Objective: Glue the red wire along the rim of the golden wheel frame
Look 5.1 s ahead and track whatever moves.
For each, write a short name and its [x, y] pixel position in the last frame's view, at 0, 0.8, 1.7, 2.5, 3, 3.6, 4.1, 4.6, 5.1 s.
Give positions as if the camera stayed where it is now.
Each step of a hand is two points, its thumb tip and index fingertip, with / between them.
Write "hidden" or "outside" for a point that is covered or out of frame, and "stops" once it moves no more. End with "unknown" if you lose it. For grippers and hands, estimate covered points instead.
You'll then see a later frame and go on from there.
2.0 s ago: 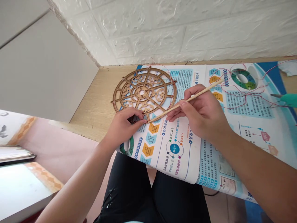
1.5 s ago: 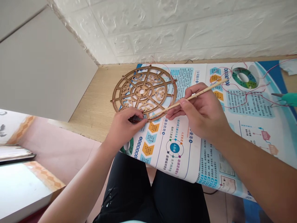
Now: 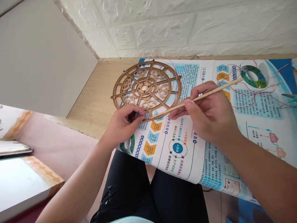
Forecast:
thin wooden stick: [195, 100] [193, 97] [229, 132] [208, 151] hidden hidden hidden hidden outside
left hand: [143, 116]/[145, 115] [143, 117]/[145, 117] [167, 127]/[170, 133] [175, 142]/[170, 153] unknown
right hand: [181, 99]/[192, 99] [184, 93]/[194, 91] [212, 108]/[203, 112] [175, 145]/[181, 145] unknown

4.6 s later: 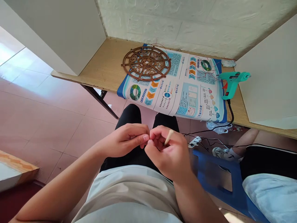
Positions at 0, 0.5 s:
thin wooden stick: [168, 139] [171, 124]
left hand: [152, 138]/[148, 150] [156, 118]/[155, 134]
right hand: [149, 143]/[151, 147] [152, 124]/[153, 124]

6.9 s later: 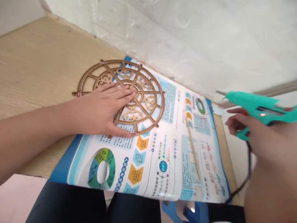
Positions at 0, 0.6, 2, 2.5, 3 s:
thin wooden stick: [193, 147] [193, 147] hidden hidden [177, 120]
turquoise hot glue gun: [262, 111] [227, 132] [210, 126] [210, 126] hidden
right hand: [231, 115]/[232, 112] [217, 131]/[217, 127] unknown

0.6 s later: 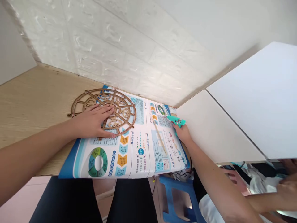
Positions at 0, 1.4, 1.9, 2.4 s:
thin wooden stick: [160, 138] hidden hidden [146, 118]
turquoise hot glue gun: [176, 121] [157, 117] [157, 117] hidden

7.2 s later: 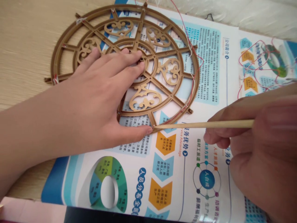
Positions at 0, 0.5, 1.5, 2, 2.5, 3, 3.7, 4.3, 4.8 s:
thin wooden stick: hidden hidden [222, 32] [246, 30] hidden hidden [172, 31] [166, 42] hidden

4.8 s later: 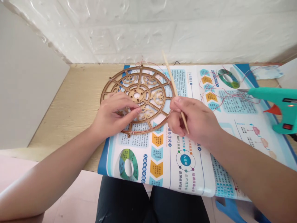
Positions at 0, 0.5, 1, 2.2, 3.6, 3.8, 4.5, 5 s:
thin wooden stick: [176, 94] [213, 86] [202, 108] [206, 94] [209, 87] [220, 87] [201, 85] [208, 83]
left hand: [140, 110]/[139, 112] [145, 126]/[145, 122] [145, 129]/[145, 124] [151, 132]/[147, 120] [164, 100]/[159, 93] [163, 99]/[158, 93] [177, 112]/[167, 107] [158, 100]/[161, 103]
right hand: [169, 99]/[178, 116] [165, 114]/[166, 121] [159, 123]/[159, 129] [183, 100]/[174, 103] [187, 84]/[182, 91] [187, 88]/[183, 92] [191, 84]/[186, 92] [195, 80]/[190, 88]

